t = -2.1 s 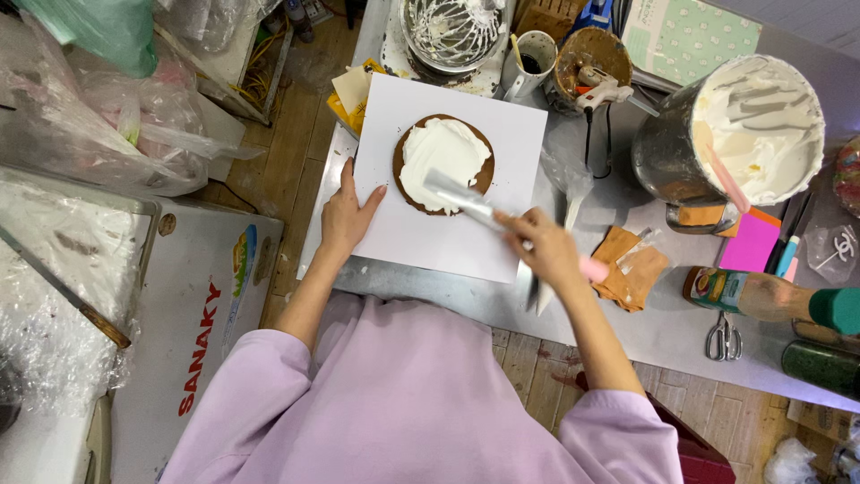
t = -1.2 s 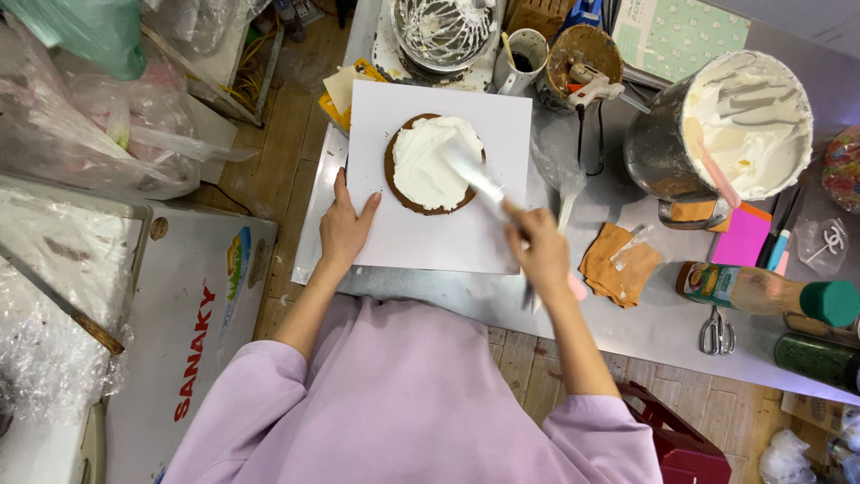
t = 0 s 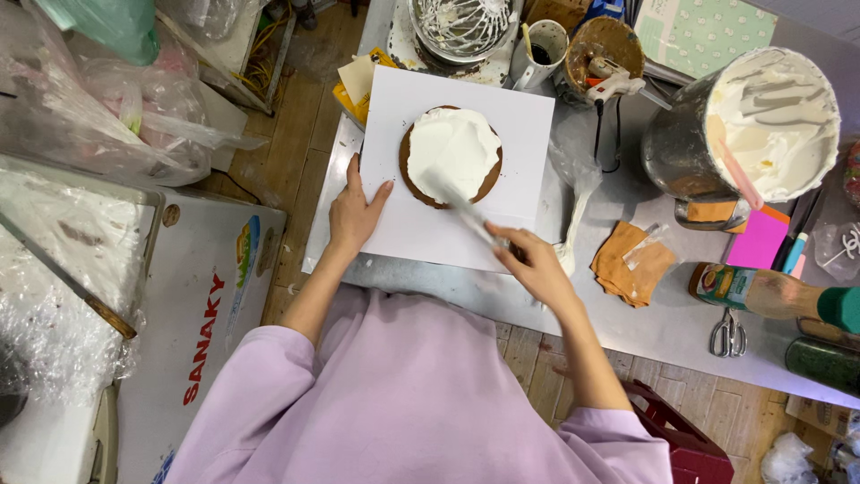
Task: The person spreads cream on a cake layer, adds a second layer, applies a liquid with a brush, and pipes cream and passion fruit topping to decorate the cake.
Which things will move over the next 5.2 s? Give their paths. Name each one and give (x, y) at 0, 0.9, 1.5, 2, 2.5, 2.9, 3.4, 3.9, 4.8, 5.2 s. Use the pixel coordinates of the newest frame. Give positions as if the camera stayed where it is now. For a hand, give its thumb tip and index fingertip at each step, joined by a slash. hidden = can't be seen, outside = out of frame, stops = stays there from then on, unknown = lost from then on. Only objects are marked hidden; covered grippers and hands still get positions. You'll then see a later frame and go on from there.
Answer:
metal icing spatula with pink handle: (486, 233) (519, 168) (506, 206) (517, 198) (516, 226) (518, 207) (518, 209) (536, 206) (571, 219) (454, 252)
square white cake board: (454, 169) (463, 179) (466, 177) (462, 177) (458, 173) (455, 171) (460, 173) (455, 172) (463, 180) (448, 197)
round chocolate cake layer spread with cream: (450, 156) (463, 169) (465, 165) (461, 167) (455, 159) (454, 158) (460, 160) (456, 161) (462, 170) (436, 197)
left hand: (390, 183)/(350, 153) (401, 170)/(363, 130) (401, 178)/(357, 145) (397, 184)/(352, 154) (395, 200)/(354, 180) (403, 213)/(357, 197) (405, 211)/(361, 193) (403, 210)/(362, 192) (406, 211)/(361, 191) (390, 220)/(342, 207)
right hand: (497, 250)/(492, 225) (539, 174)/(504, 164) (514, 218)/(492, 199) (520, 219)/(514, 197) (518, 245)/(515, 221) (516, 224)/(515, 199) (513, 222)/(519, 196) (530, 226)/(526, 201) (558, 229)/(562, 205) (467, 278)/(453, 270)

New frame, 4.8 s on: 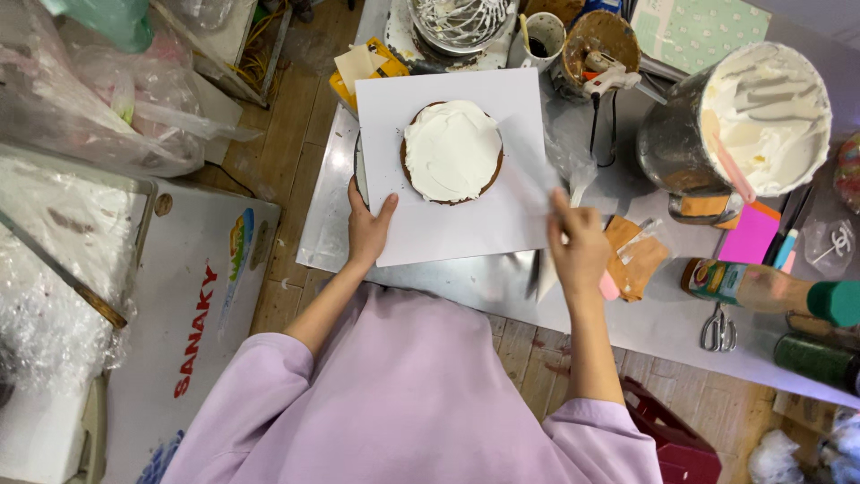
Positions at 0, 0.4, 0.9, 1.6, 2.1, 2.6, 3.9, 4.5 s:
metal icing spatula with pink handle: (562, 208) (345, 314) outside outside outside outside (575, 220) (591, 215)
square white cake board: (454, 165) (438, 183) (456, 195) stops
round chocolate cake layer spread with cream: (451, 152) (424, 180) (431, 217) (431, 217) (431, 217) (431, 217) (431, 217) hidden
round chocolate cake layer: hidden hidden outside outside outside outside (462, 177) (456, 179)
left hand: (396, 196)/(353, 174) (381, 205)/(333, 190) (14, 435)/outside outside outside outside (433, 165)/(414, 143) (479, 193)/(481, 145)
right hand: (549, 219)/(553, 194) (455, 265)/(440, 256) (294, 395)/(259, 405) (214, 433)/(183, 440) outside (167, 398)/(152, 369) (504, 218)/(533, 188) (529, 230)/(550, 208)

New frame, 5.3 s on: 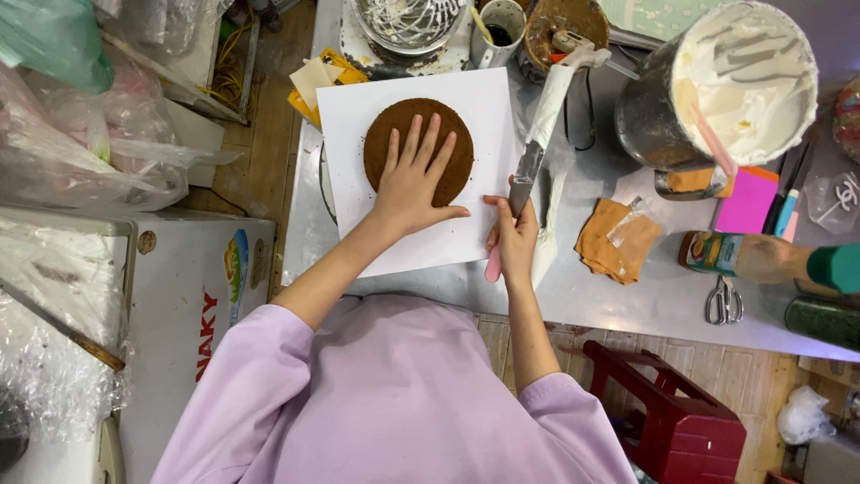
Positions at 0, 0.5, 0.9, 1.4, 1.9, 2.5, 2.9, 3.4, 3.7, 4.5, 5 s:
metal icing spatula with pink handle: (531, 159) (605, 257) (585, 249) (553, 251) stops
square white cake board: (419, 171) (419, 171) (418, 178) (424, 179) (424, 178) (423, 180) (430, 179) stops
clear plastic piping bag with cream: (556, 188) (556, 188) (556, 188) (640, 188) (528, 91) (508, 104) (537, 108) (567, 121) (570, 115) (575, 143) (584, 171)
left hand: (468, 216)/(451, 132) (362, 204)/(321, 159) (353, 213)/(309, 179) (366, 218)/(315, 189) (366, 216)/(315, 185) (370, 216)/(319, 183) (372, 216)/(322, 183) (372, 218)/(322, 184) (371, 217)/(322, 182) stops
right hand: (504, 200)/(509, 179) (583, 263)/(615, 255) (549, 251)/(576, 247) (596, 197)/(587, 195) (520, 72)/(504, 96) (506, 91)/(482, 125) (528, 94)/(498, 128) (545, 100)/(518, 137) (545, 99)/(518, 134) (516, 143)/(500, 176) (534, 156)/(516, 189)

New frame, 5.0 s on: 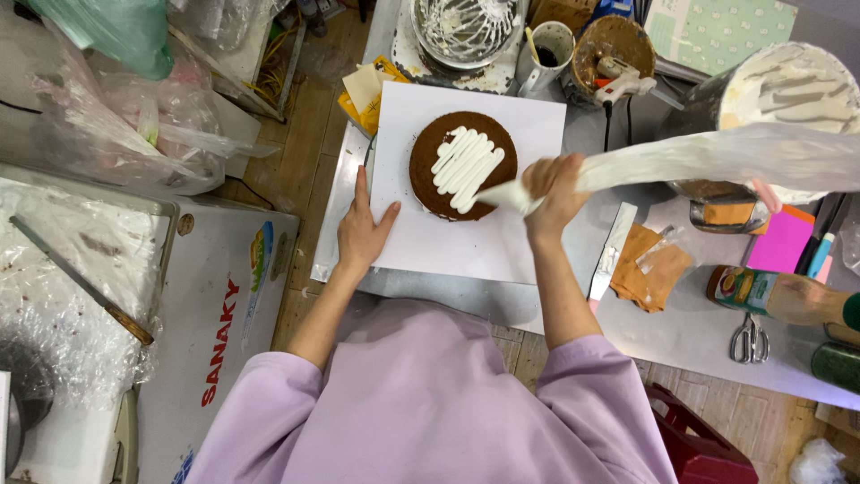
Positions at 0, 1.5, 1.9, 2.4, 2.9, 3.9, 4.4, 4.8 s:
clear plastic piping bag with cream: (645, 161) (623, 160) (629, 100) (570, 45) (558, 122) (536, 164) (268, 214) (256, 271)
left hand: (398, 205)/(356, 166) (400, 203)/(357, 166) (401, 202)/(358, 166) (405, 204)/(360, 168) (405, 201)/(359, 165) (416, 212)/(393, 165) (243, 259)/(242, 255) (192, 302)/(166, 291)
right hand: (576, 158)/(553, 190) (545, 151)/(523, 189) (562, 90)/(548, 131) (482, 49)/(480, 81) (431, 141)/(453, 159) (449, 244)/(443, 247) (330, 257)/(330, 249) (265, 294)/(257, 289)

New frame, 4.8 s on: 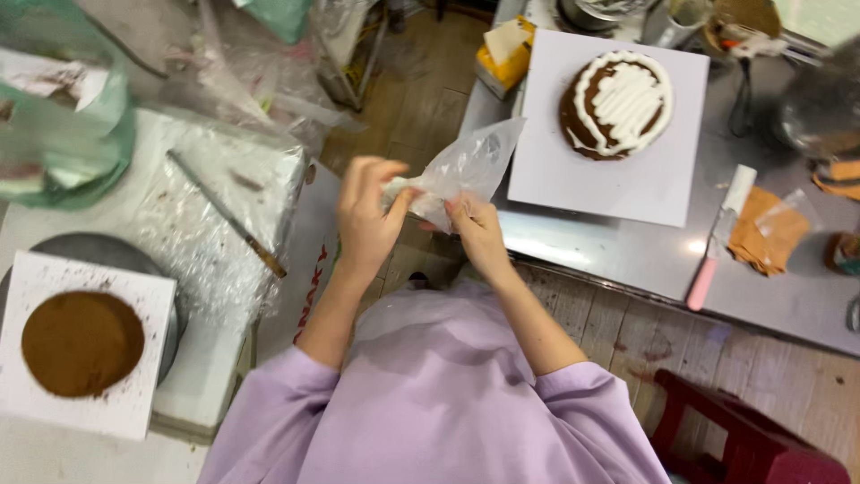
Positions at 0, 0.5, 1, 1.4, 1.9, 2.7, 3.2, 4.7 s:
clear plastic piping bag with cream: (457, 172) (477, 261) (640, 340) (780, 383) (835, 321) (812, 234) (804, 184) (810, 139)
left hand: (411, 189)/(398, 172) (466, 278)/(471, 261) (602, 293)/(617, 304) (751, 312)/(770, 328) (822, 243)/outside (841, 233)/(803, 210) (850, 200)/(813, 181) (852, 137)/(822, 127)
right hand: (449, 202)/(430, 204) (486, 278)/(485, 251) (692, 366)/(674, 344) (840, 409)/(837, 384) outside/(854, 323) outside outside outside

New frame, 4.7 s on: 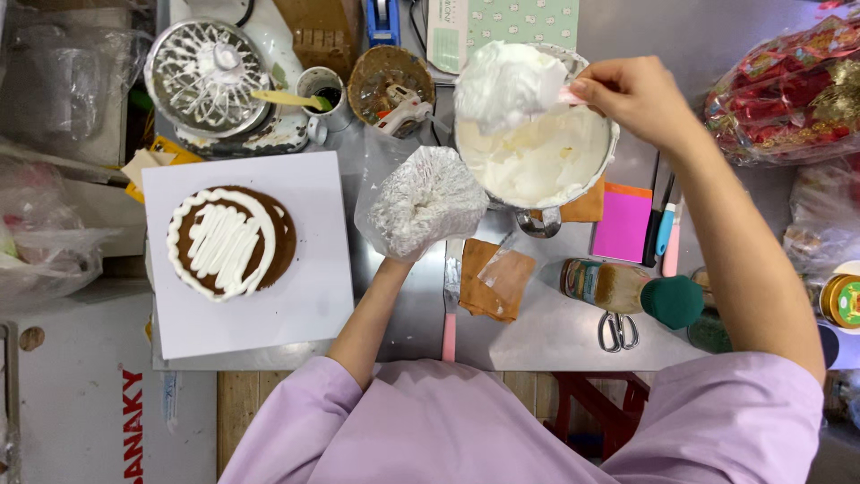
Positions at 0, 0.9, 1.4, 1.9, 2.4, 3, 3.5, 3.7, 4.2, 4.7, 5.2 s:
clear plastic piping bag with cream: (422, 199) (470, 276) (420, 234) (410, 212) (391, 224) (397, 222) (387, 255) (392, 294) (424, 243) (442, 217) (445, 222)
pink plastic spatula: (558, 94) (584, 282) (685, 113) (610, 90) (536, 195) (453, 320) (571, 172) (621, 288) stops
left hand: (445, 192)/(442, 177) (496, 296)/(492, 267) (443, 245)/(443, 222) (436, 236)/(439, 219) (429, 224)/(425, 196) (447, 267)/(419, 230) (440, 275)/(402, 228) (452, 306)/(414, 247) (434, 270)/(415, 226) (420, 309)/(364, 276) (476, 373)/(453, 341)
right hand: (574, 87)/(576, 91) (509, 254)/(529, 242) (647, 117)/(652, 110) (591, 91)/(596, 90) (561, 147)/(573, 138) (438, 248)/(442, 250) (579, 120)/(592, 102) (491, 198)/(484, 195) (633, 267)/(614, 262) (433, 313)/(465, 248) (456, 320)/(487, 260)

